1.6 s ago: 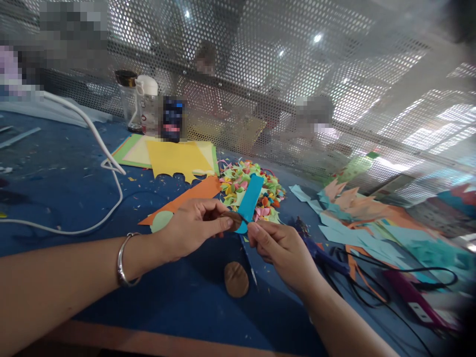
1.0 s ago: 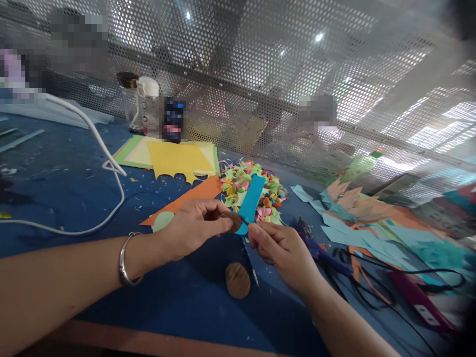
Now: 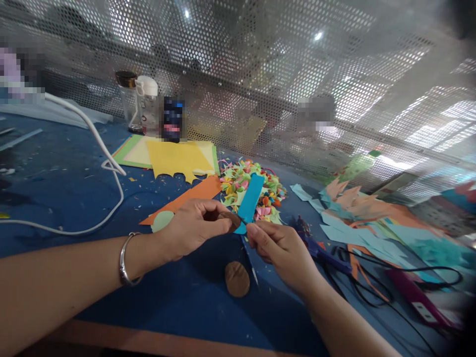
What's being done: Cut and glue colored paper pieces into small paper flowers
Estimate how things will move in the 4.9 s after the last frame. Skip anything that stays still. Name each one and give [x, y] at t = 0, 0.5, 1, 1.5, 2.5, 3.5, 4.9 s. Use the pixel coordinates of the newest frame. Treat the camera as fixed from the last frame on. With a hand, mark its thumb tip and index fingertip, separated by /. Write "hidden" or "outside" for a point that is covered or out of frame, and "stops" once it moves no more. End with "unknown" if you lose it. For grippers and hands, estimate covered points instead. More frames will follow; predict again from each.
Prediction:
long blue paper strip: [250, 200] [250, 201] [250, 201] [250, 200] [252, 203] hidden [209, 186]
scissors with dark red handles: [245, 223] [244, 224] [244, 224] [246, 221] [251, 219] [254, 230] [257, 234]
right hand: [248, 225]/[255, 251] [245, 226]/[256, 252] [244, 227]/[257, 251] [247, 223]/[259, 249] [253, 218]/[253, 236] [240, 229]/[257, 242] [250, 236]/[259, 240]

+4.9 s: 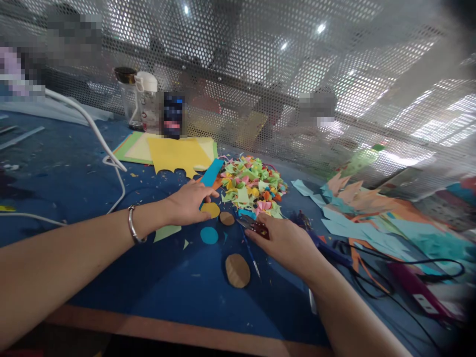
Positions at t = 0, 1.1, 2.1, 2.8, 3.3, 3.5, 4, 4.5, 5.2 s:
yellow paper circle: [210, 210] [212, 196] [229, 216] stops
left hand: [210, 216]/[217, 199] [213, 201]/[215, 192] [233, 214]/[232, 213] [237, 223]/[236, 221] [240, 224]/[232, 224] [239, 225]/[233, 226] [239, 223]/[232, 224] [237, 229]/[233, 224] [237, 227]/[233, 219]
right hand: [250, 230]/[259, 233] [249, 233]/[262, 236] [239, 225]/[236, 227] [239, 224]/[240, 230] [238, 222]/[241, 226] [235, 224]/[238, 228] [234, 224]/[236, 231] [234, 223]/[238, 235] [233, 227]/[235, 235]

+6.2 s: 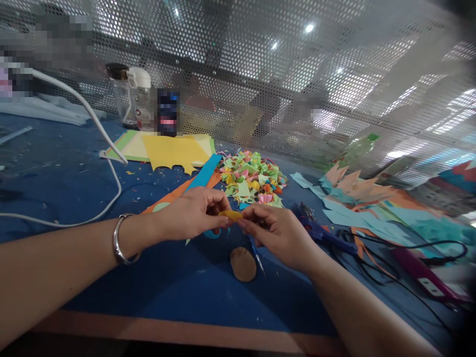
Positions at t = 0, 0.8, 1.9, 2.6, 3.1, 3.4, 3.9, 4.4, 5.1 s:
yellow paper circle: [232, 215] [231, 222] [235, 209] [237, 209] [236, 211] [235, 212] [235, 214] [237, 220] [230, 238]
left hand: [238, 223]/[230, 222] [227, 228]/[227, 230] [246, 213]/[239, 208] [247, 223]/[240, 213] [241, 219]/[239, 218] [236, 222]/[237, 216] [243, 224]/[235, 228] [244, 231]/[237, 238] [214, 234]/[214, 226]
right hand: [238, 221]/[241, 229] [237, 225]/[240, 233] [241, 219]/[241, 223] [241, 213]/[244, 218] [241, 214]/[242, 213] [241, 216]/[242, 217] [241, 215]/[244, 219] [239, 222]/[247, 225] [239, 237]/[239, 241]

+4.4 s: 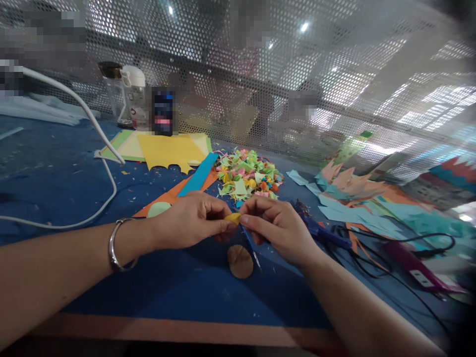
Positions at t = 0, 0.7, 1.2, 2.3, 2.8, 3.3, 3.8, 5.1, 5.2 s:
yellow paper circle: [233, 218] [227, 237] stops
blue paper circle: [210, 233] [210, 233] [209, 229] [220, 207] [228, 208] [232, 207] stops
left hand: [240, 229]/[233, 236] [211, 233]/[211, 225] [206, 231]/[211, 224] [227, 206]/[224, 194] [231, 207]/[232, 200] [238, 215]/[232, 193] [234, 207]/[231, 191] [236, 212]/[226, 196] [234, 212]/[225, 199]
right hand: [235, 220]/[243, 223] [235, 235]/[235, 239] [235, 235]/[234, 238] [235, 221]/[231, 217] [239, 216]/[236, 220] [241, 214]/[241, 218] [233, 214]/[239, 208] [234, 213]/[239, 217] [234, 215]/[240, 220]

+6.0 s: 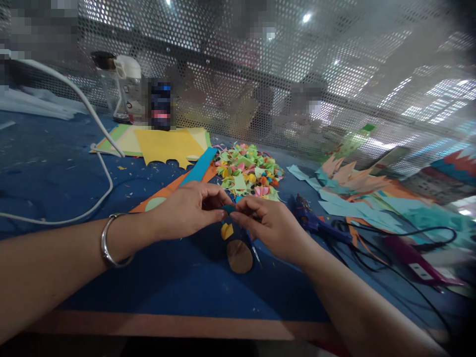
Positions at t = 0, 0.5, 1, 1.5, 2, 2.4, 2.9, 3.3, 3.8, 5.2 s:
blue paper circle: [229, 210] [229, 207] [230, 199] [234, 199] [236, 201] [237, 201] [232, 201] [234, 203] [239, 202] [239, 205]
left hand: [230, 215]/[235, 213] [228, 209]/[223, 206] [235, 201]/[222, 200] [234, 196]/[230, 196] [239, 208]/[237, 197] [239, 208]/[238, 201] [242, 212]/[236, 206] [244, 210]/[232, 211] [246, 207]/[240, 215] unknown
right hand: [231, 213]/[243, 224] [237, 209]/[238, 213] [236, 213]/[229, 212] [237, 207]/[236, 209] [240, 203]/[241, 207] [238, 203]/[239, 201] [237, 204]/[240, 207] [237, 204]/[239, 207] [239, 203]/[244, 210] [242, 203]/[244, 208]

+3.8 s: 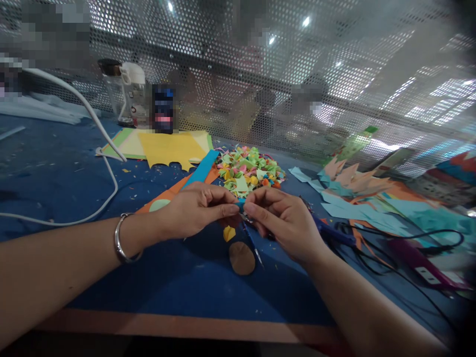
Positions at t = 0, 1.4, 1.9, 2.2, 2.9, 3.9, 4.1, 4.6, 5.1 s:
yellow paper circle: [229, 234] hidden [236, 203] [236, 203] [234, 216] [240, 201] [238, 202] [237, 205] [234, 197]
blue paper circle: [241, 204] [241, 207] [235, 208] [235, 208] [237, 208] [239, 208] [237, 209] [237, 200] [230, 204]
right hand: [241, 205]/[246, 212] [244, 205]/[246, 209] [243, 210]/[243, 213] [243, 210]/[242, 214] [244, 205]/[244, 209] [243, 207]/[246, 213] [242, 208]/[244, 214] [247, 205]/[245, 212] [258, 195]/[257, 205]

